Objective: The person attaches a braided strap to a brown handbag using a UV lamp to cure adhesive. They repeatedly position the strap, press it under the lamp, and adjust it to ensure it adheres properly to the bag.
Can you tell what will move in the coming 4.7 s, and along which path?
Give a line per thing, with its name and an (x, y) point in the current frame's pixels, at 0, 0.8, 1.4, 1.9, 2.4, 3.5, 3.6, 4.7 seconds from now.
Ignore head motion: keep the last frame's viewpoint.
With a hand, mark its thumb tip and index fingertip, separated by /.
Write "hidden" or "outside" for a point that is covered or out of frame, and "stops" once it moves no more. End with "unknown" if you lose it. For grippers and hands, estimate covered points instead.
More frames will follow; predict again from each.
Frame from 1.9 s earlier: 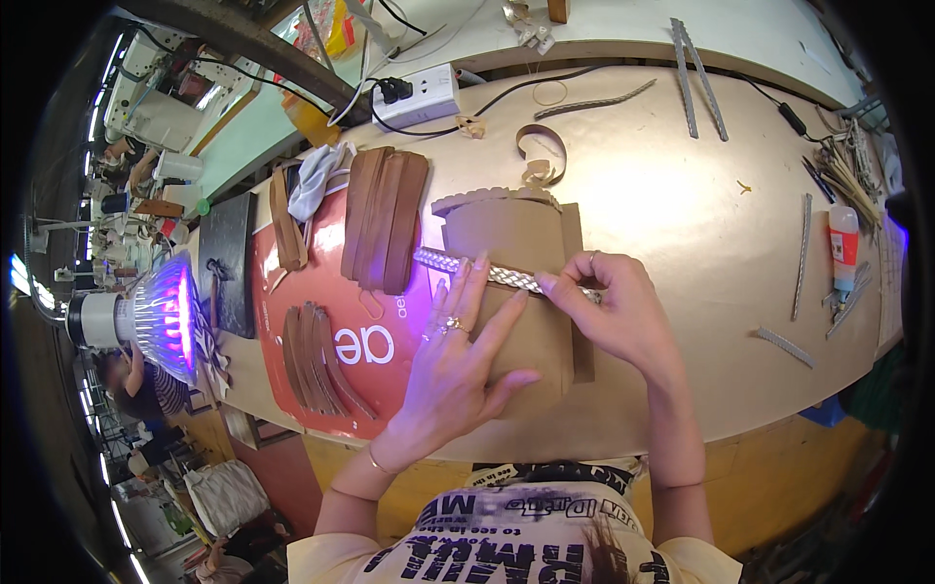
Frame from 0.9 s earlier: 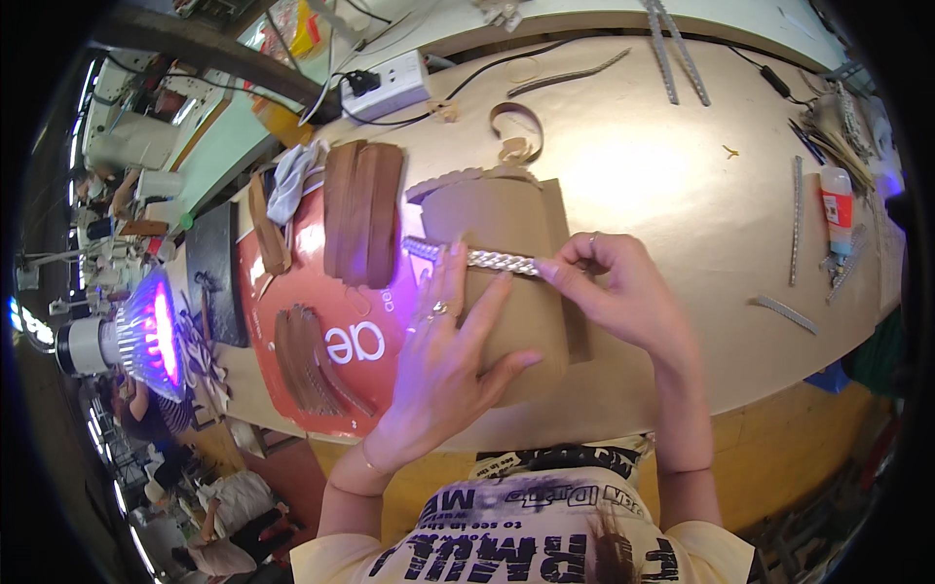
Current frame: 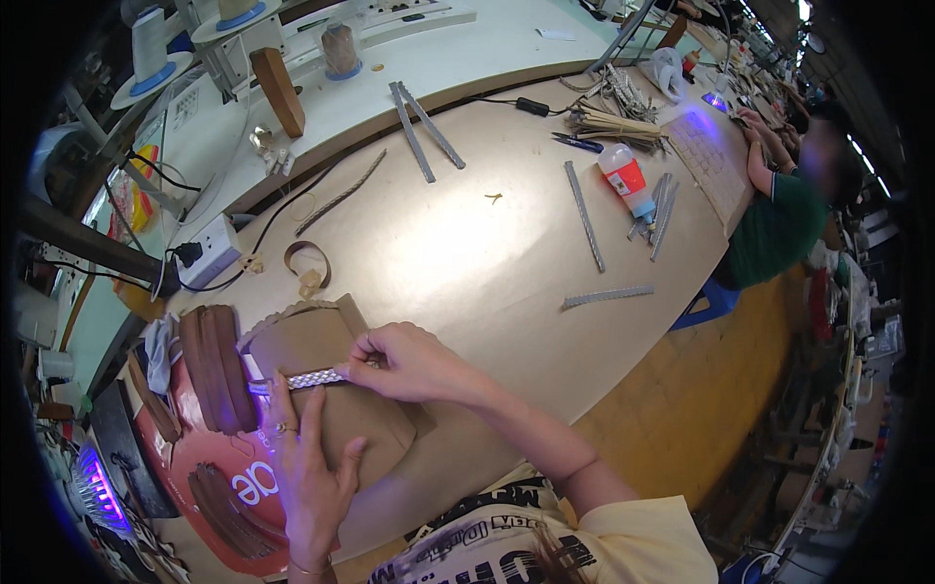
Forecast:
silver braided strap with brown leather backing: (311, 380) (324, 372) (327, 377) (327, 382) (325, 386) (342, 382) (344, 377) (333, 378)
left hand: (357, 442)/(312, 393) (377, 438)/(325, 386) (376, 442)/(324, 388) (378, 444)/(324, 387) (383, 443)/(327, 379) (360, 447)/(297, 390) (358, 445)/(295, 389) (343, 444)/(289, 397)
right hand: (346, 373)/(360, 375) (361, 363)/(376, 377) (361, 369)/(376, 381) (356, 371)/(371, 384) (367, 375)/(379, 382) (397, 354)/(399, 363) (403, 346)/(404, 354) (335, 448)/(340, 346)

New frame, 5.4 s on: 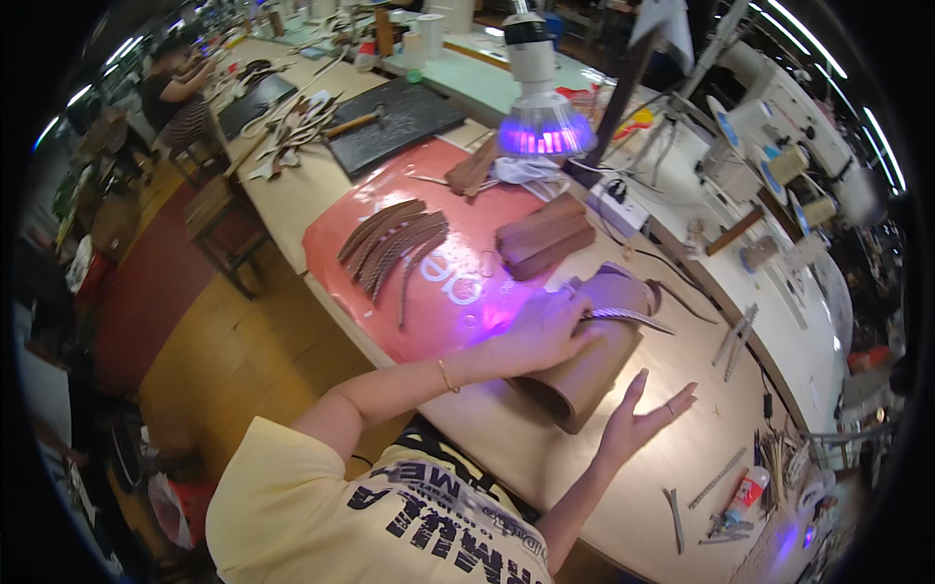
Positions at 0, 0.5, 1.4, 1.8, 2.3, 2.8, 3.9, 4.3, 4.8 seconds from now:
silver braided strap with brown leather backing: (611, 314) (552, 304) (432, 284) stops
silver braided strip: (684, 304) (684, 304) (684, 304) (684, 304) (684, 304) (685, 303) (626, 332) (627, 308) (578, 274)
left hand: (595, 331)/(586, 303) (496, 284)/(484, 296) (621, 492)/(659, 471) (689, 541)/(714, 532) (558, 389)/(571, 387) (562, 363)/(574, 358) (595, 284)/(605, 261) (557, 201)/(561, 196) (563, 213)/(569, 213)

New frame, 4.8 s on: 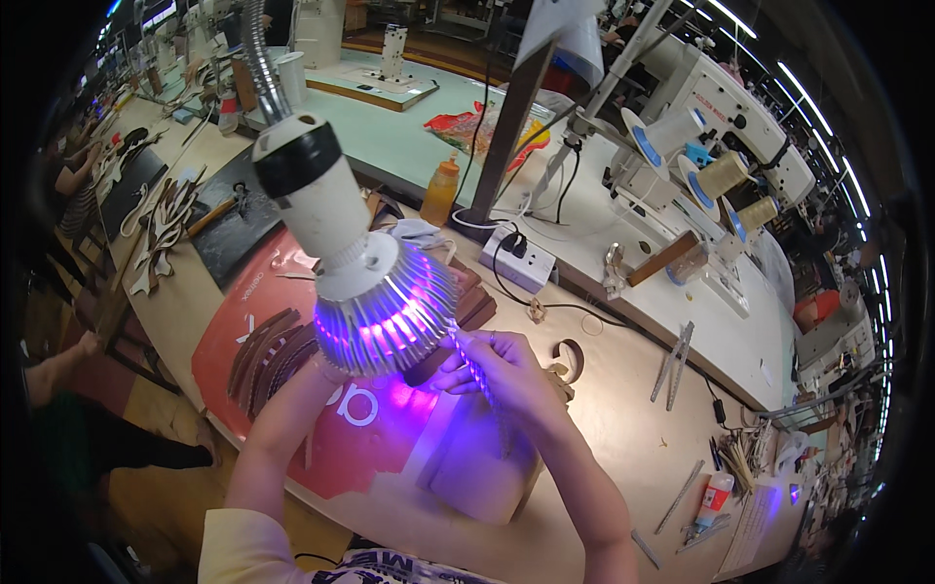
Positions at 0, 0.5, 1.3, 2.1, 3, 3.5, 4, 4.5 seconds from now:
silver braided strip: (479, 380) (463, 374) (611, 461) (549, 523) (510, 421) (506, 422) (504, 424) (525, 431)
brown leather strip: hidden hidden (484, 304) (547, 490) (498, 429) (496, 431) stops
left hand: (454, 290)/(462, 282) (369, 310)/(403, 276) (485, 310)/(490, 298) (542, 470)/(536, 458) (487, 418)/(504, 417) (488, 421)/(504, 422) (482, 423)/(500, 421) (479, 415)/(494, 415)
right hand: (458, 331)/(440, 344) (441, 324)/(425, 339) (613, 434)/(599, 432) (551, 527)/(538, 521) (514, 419)/(514, 428) (512, 422)/(514, 430) stops

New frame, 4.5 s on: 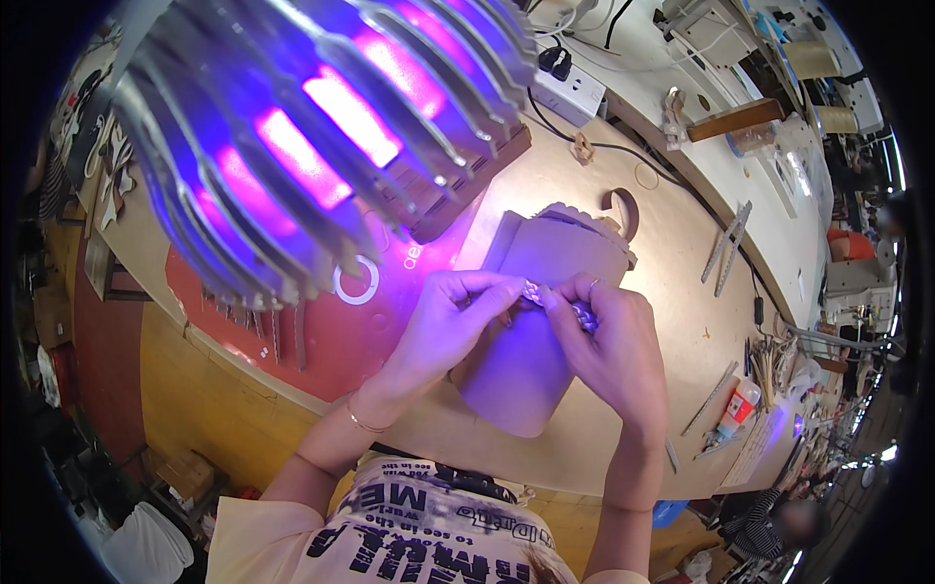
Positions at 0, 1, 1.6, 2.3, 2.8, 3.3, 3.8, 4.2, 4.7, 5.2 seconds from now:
silver braided strip: (573, 311) (549, 298) (580, 314) (569, 316) (558, 306) (570, 322) (560, 320) (569, 322) (571, 321) (563, 321)
brown leather strip: (527, 305) (546, 305) (575, 322) (564, 322) (551, 312) (563, 329) stops
left hand: (515, 287)/(532, 286) (525, 293)/(524, 280) (533, 343)/(539, 287) (517, 343)/(527, 284) (507, 338)/(522, 270) (523, 388)/(546, 310) (532, 404)/(555, 334) (548, 398)/(561, 325) (548, 408)/(559, 331) (543, 410)/(565, 333)
right hand: (550, 297)/(564, 305) (571, 302)/(593, 273) (599, 328)/(619, 337) (583, 325)/(581, 346) (574, 325)/(588, 357) (584, 326)/(589, 343) (574, 321)/(580, 341) (590, 327)/(599, 332) (595, 326)/(593, 332) (573, 322)/(577, 338)

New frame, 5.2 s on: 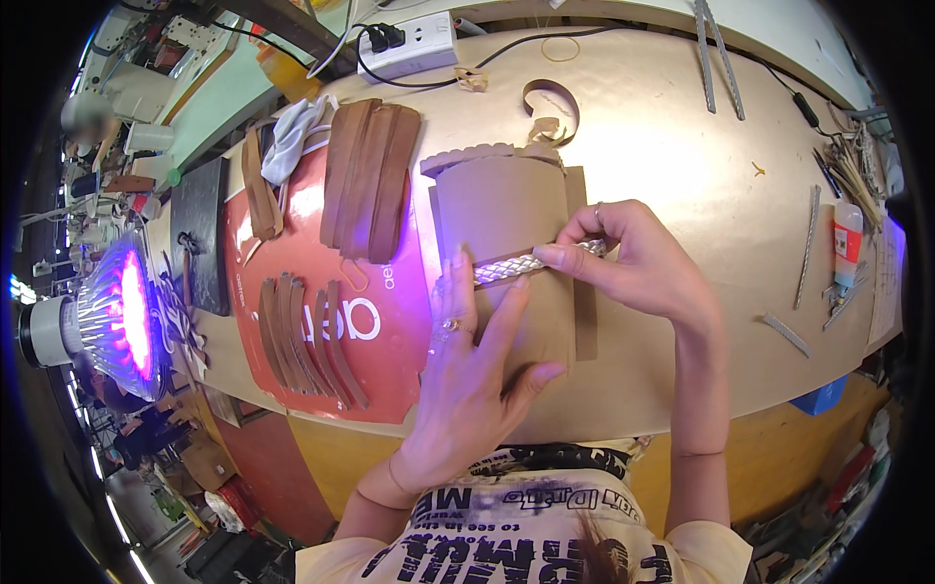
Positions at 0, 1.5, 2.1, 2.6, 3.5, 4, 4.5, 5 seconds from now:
silver braided strip: (517, 266) (530, 274) (503, 296) (485, 295) (344, 366) stops
brown leather strip: (513, 277) (530, 285) (504, 305) (490, 305) (345, 367) stops
silver braided strip: (787, 334) (787, 334) (787, 334) (787, 334) (784, 332) (761, 300) (581, 393) (610, 273)
left hand: (555, 368)/(521, 279) (547, 374)/(518, 282) (514, 357)/(464, 272) (489, 303)/(467, 275) (340, 372)/(303, 369) (443, 373)/(397, 335) (526, 348)/(527, 320) (343, 134)/(343, 120)
right hand: (542, 258)/(569, 268) (675, 246)/(693, 241) (507, 377)/(561, 273) (581, 300)/(596, 252) (765, 336)/(780, 324) (749, 305)/(751, 303) (579, 359)/(584, 332) (623, 270)/(630, 267)

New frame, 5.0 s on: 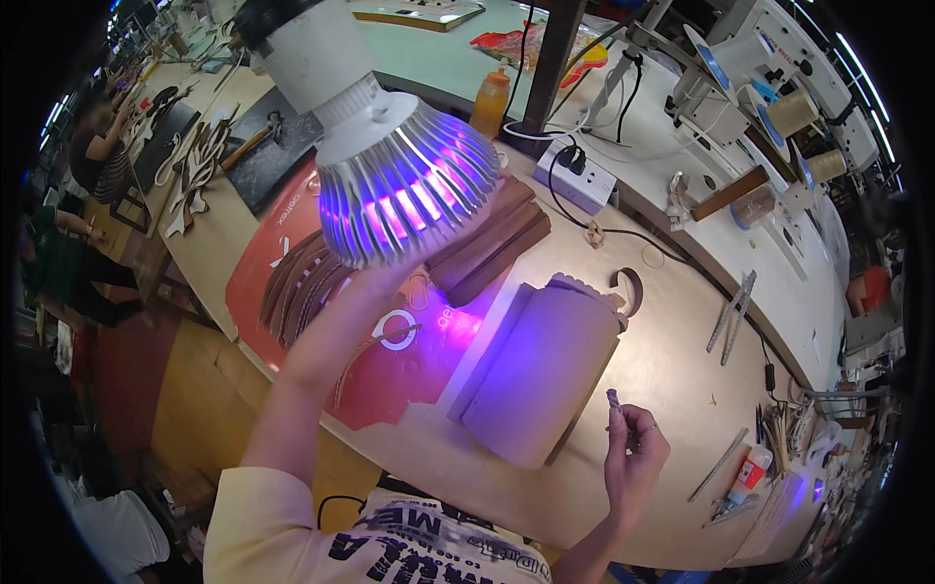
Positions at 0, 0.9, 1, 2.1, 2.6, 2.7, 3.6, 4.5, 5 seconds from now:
silver braided strip: (615, 410) (632, 429) (633, 426) (548, 386) (543, 363) (545, 361) (583, 352) (586, 367) (539, 367)
brown leather strip: hidden (490, 226) (480, 233) (551, 364) (542, 375) (545, 373) (540, 367) (564, 382) (554, 360)
left hand: (495, 191)/(500, 181) (491, 231)/(495, 223) (483, 245)/(488, 237) (524, 361)/(537, 359) (526, 365)/(541, 365) (525, 368)/(539, 364) (531, 353)/(546, 304) (539, 377)/(537, 356) (530, 367)/(538, 344)
right hand: (613, 414)/(615, 415) (633, 428)/(629, 432) (634, 430)/(629, 434) (566, 395)/(566, 378) (562, 371)/(575, 347) (563, 369)/(577, 344) (604, 347)/(641, 305) (596, 376)/(591, 375) (553, 374)/(556, 384)

